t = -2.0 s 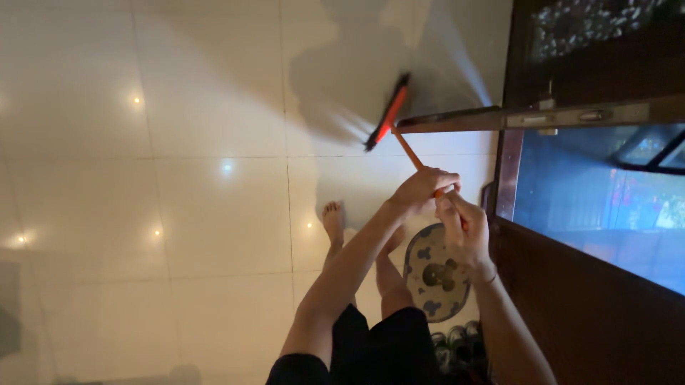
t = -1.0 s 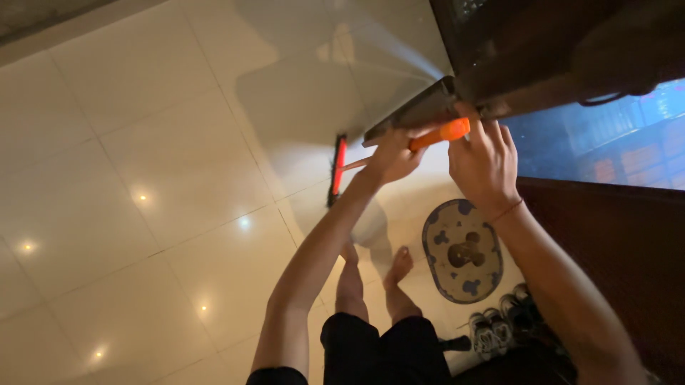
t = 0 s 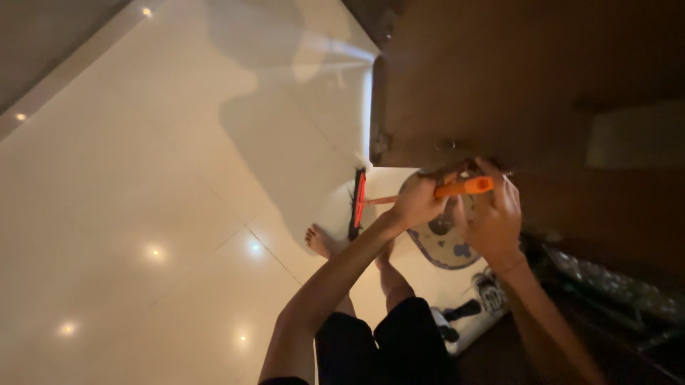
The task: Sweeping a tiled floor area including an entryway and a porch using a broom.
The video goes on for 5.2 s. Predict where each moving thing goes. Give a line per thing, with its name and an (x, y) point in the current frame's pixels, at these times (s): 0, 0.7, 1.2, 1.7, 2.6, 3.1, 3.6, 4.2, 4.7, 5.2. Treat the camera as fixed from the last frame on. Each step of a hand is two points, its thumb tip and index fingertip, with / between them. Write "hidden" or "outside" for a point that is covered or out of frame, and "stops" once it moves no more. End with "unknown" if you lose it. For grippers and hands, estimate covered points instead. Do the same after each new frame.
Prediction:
orange broom with black bristles: (391, 199) (504, 174) (532, 149) (547, 136) (489, 175) (346, 217) (313, 216) (278, 230) (407, 132) (318, 155)
brown wooden door: (524, 91) (545, 95) (523, 75) (511, 73) (509, 59) stops
left hand: (454, 191)/(468, 161) (537, 167)/(569, 133) (573, 138)/(616, 106) (603, 126)/(636, 87) (525, 196)/(523, 183) (370, 238)/(367, 235) (385, 246)/(383, 222) (363, 235)/(361, 222) (453, 168)/(451, 143) (395, 158)/(394, 140)
right hand: (459, 199)/(466, 176) (550, 180)/(592, 134) (602, 152)/(661, 99) (618, 132)/outside (523, 197)/(523, 196) (350, 279)/(360, 271) (367, 305)/(371, 296) (374, 240)/(366, 234) (452, 179)/(445, 180) (421, 147)/(416, 160)

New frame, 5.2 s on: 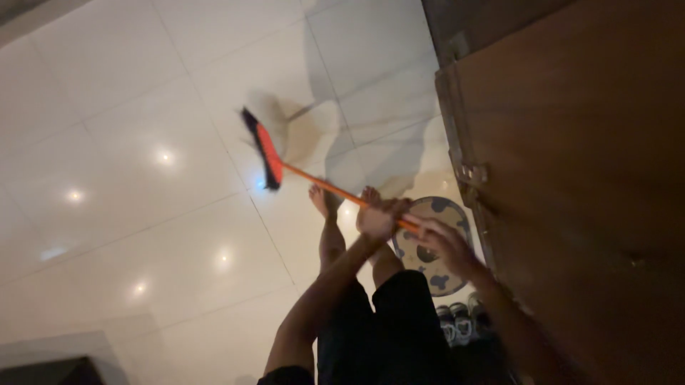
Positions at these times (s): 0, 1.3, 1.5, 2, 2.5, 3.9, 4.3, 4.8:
orange broom with black bristles: (332, 189) (375, 181) (316, 214) (349, 261) (346, 193) (354, 177) (313, 172) (277, 146)
left hand: (404, 216)/(410, 201) (395, 212)/(407, 199) (354, 237)/(360, 223) (421, 312)/(425, 304) (363, 241)/(361, 226) (431, 227)/(428, 219) (341, 192)/(342, 182) (378, 194)/(371, 184)
right hand: (430, 231)/(422, 236) (373, 252)/(375, 249) (347, 277)/(352, 277) (420, 348)/(413, 339) (342, 258)/(351, 254) (427, 255)/(428, 254) (307, 232)/(312, 229) (376, 215)/(377, 219)

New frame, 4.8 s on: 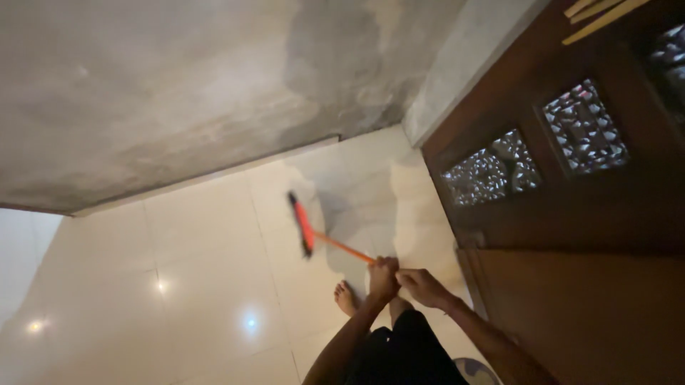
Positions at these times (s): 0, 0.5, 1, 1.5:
orange broom with black bristles: (345, 248) (318, 256) (429, 215) (328, 229)
left hand: (400, 277)/(396, 271) (368, 269)/(363, 267) (472, 243)/(470, 233) (389, 238)/(387, 235)
right hand: (401, 279)/(402, 285) (366, 278)/(370, 282) (466, 248)/(472, 250) (393, 241)/(393, 243)

